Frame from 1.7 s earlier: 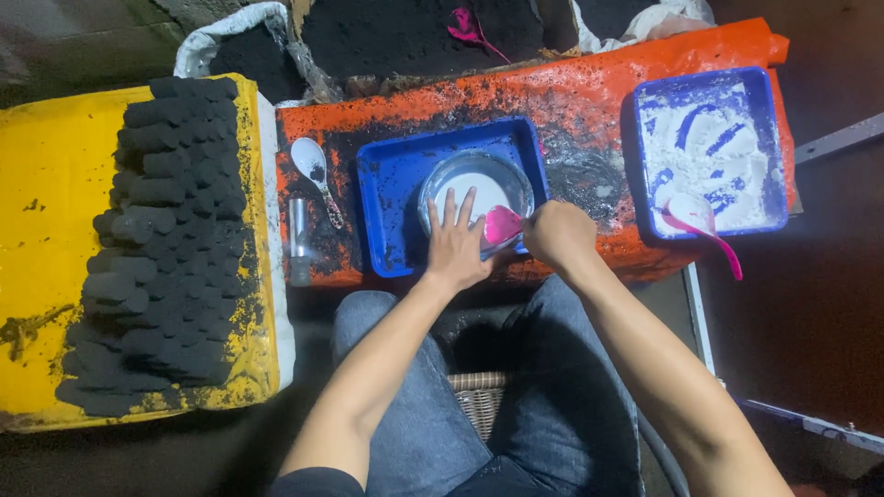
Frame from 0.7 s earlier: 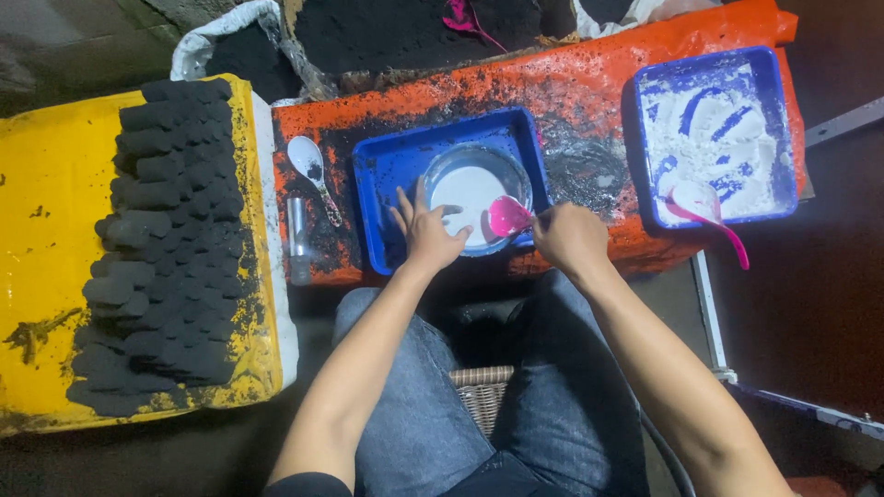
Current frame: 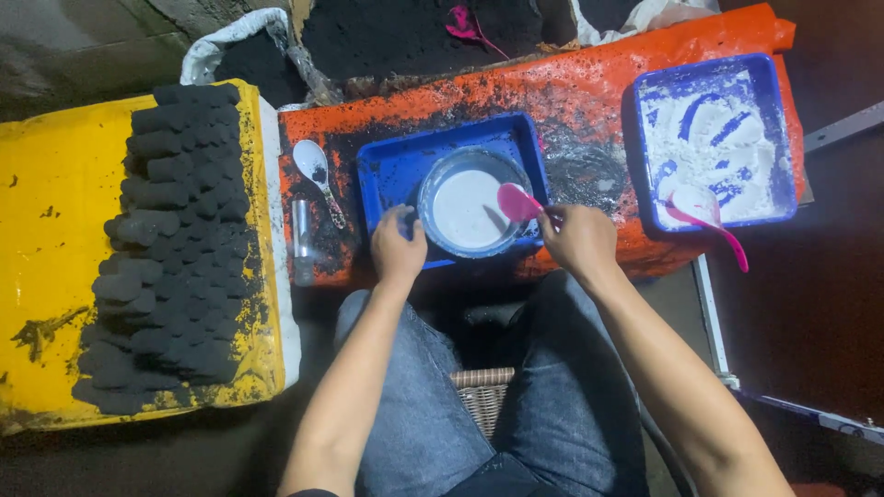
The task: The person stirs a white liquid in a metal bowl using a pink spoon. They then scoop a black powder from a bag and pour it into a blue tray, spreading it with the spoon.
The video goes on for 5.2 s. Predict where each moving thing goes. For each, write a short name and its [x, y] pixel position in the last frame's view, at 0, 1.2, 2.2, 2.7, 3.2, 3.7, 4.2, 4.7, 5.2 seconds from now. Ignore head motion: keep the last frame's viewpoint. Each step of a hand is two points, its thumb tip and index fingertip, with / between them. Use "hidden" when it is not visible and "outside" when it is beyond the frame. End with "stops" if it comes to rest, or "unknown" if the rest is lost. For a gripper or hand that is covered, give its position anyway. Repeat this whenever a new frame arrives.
pink plastic spoon: [526, 207] [507, 205] [495, 230] [506, 183] [481, 218] [517, 184] [508, 223] [492, 182] [484, 227]
left hand: [420, 223]/[413, 212] [425, 203]/[419, 203] [426, 197]/[422, 198] stops
right hand: [541, 218]/[545, 214] [527, 217]/[527, 212] [516, 243]/[512, 234] [525, 203]/[520, 194] [503, 231]/[493, 223] [533, 204]/[533, 196] [522, 233]/[527, 228] [509, 200]/[503, 189] [507, 239]/[499, 231]

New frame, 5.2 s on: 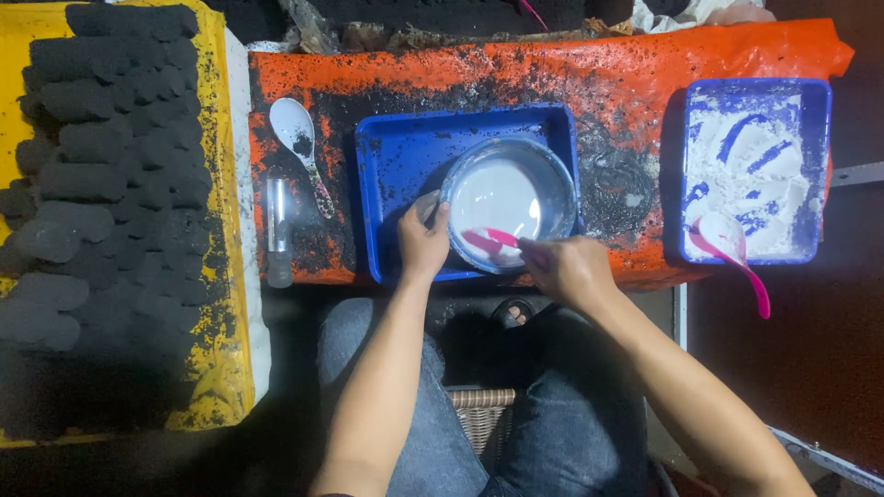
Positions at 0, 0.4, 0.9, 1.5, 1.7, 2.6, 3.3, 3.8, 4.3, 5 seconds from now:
pink plastic spoon: [506, 240] [546, 209] [557, 205] [494, 238] [491, 203] [527, 231] [529, 242] [501, 220] [534, 212] [584, 202]
right hand: [531, 258]/[522, 247] [563, 235]/[561, 222] [576, 225]/[577, 221] [511, 251]/[510, 245] [510, 223]/[504, 214] [547, 257]/[547, 245] [548, 256]/[545, 251] [515, 229]/[516, 225] [558, 227]/[562, 221] [617, 227]/[620, 214]

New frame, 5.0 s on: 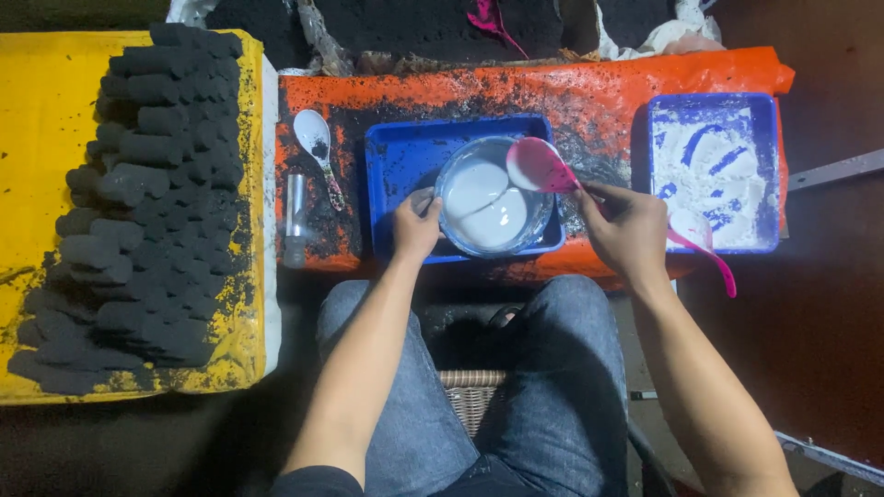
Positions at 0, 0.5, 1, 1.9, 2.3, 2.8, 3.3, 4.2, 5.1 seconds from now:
pink plastic spoon: [551, 173] [528, 182] [507, 221] [534, 187] [511, 229] [489, 209] [524, 189] [527, 217] [531, 209]
right hand: [578, 190]/[581, 182] [545, 203]/[545, 193] [527, 233]/[520, 225] [547, 207]/[548, 202] [522, 239]/[525, 238] [500, 216]/[504, 219] [549, 200]/[553, 196] [539, 237]/[539, 230] [552, 236]/[544, 230]

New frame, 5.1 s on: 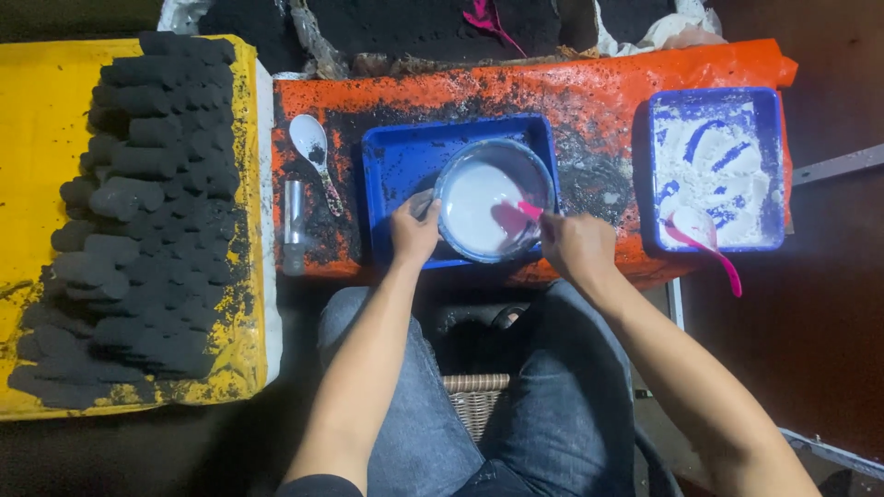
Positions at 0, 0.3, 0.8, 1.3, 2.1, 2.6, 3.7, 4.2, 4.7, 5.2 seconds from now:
pink plastic spoon: [532, 211] [489, 229] [528, 198] [480, 222] [502, 239] [495, 181] [516, 228] [532, 205] [493, 215] [519, 182]
right hand: [554, 238]/[546, 232] [506, 245]/[501, 238] [542, 221]/[538, 209] [494, 235]/[493, 230] [515, 258]/[515, 252] [513, 205]/[504, 192] [542, 242]/[537, 240] [546, 229]/[548, 227] [506, 233]/[506, 225] [541, 211]/[540, 199]

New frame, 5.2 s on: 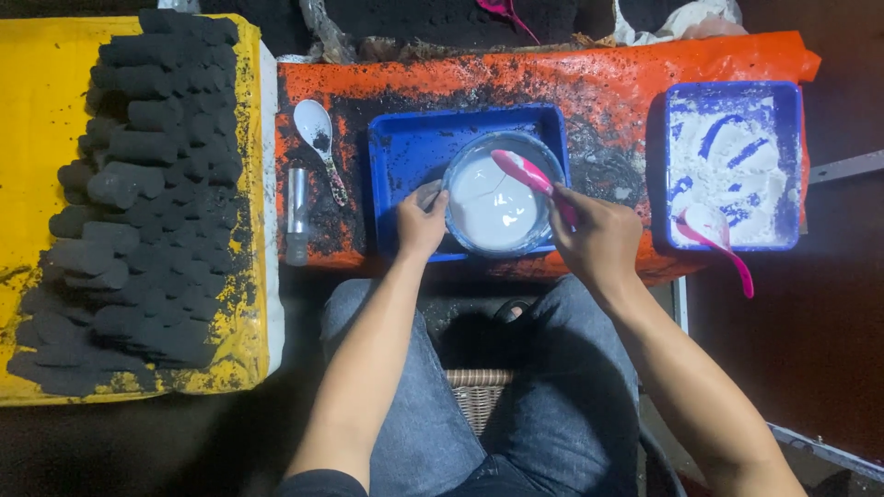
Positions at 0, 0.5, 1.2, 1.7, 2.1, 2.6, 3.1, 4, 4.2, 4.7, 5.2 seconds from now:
metal bowl: [503, 193] [504, 194] [501, 190] [550, 185] [620, 169] [615, 179] [609, 176] [636, 173] stops
pink plastic spoon: [532, 175] [520, 210] [536, 209] [585, 206] [648, 196] [638, 206] [643, 199] [659, 215] stops
left hand: [450, 191]/[443, 188] [445, 191]/[442, 189] [445, 191]/[441, 186] [504, 179]/[493, 173] [581, 150]/[571, 146] [582, 160]/[568, 155] [567, 160]/[559, 151] [630, 196]/[613, 206] [618, 197]/[618, 212] [548, 229]/[545, 238] [485, 234]/[491, 230]
right hand: [553, 206]/[552, 193] [545, 231]/[532, 218] [554, 231]/[558, 224] [614, 225]/[620, 216] [673, 216]/[679, 212] [661, 224]/[665, 221] [660, 222]/[666, 222] [675, 241]/[701, 230] [632, 247]/[653, 222] [535, 225]/[520, 206] [531, 210]/[516, 195]

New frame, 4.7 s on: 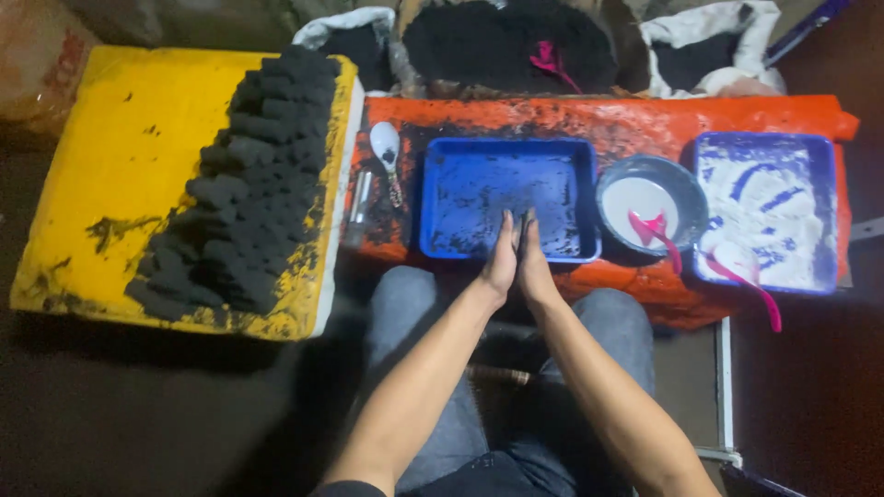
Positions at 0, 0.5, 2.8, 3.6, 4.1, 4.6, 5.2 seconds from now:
pink spoon dusted with black powder: [551, 62] [551, 62] hidden hidden hidden [527, 63] [504, 59]
left hand: [536, 203]/[542, 225] [490, 217]/[500, 224] [456, 128]/[469, 138] [459, 133]/[471, 143] [460, 140]/[470, 145] [493, 159]/[481, 150] [468, 145]/[454, 129]
right hand: [536, 216]/[527, 206] [532, 202]/[524, 196] [571, 54]/[575, 52] [604, 63]/[609, 64] [563, 64]/[574, 56] [536, 71]/[552, 68] [511, 67]/[524, 65]

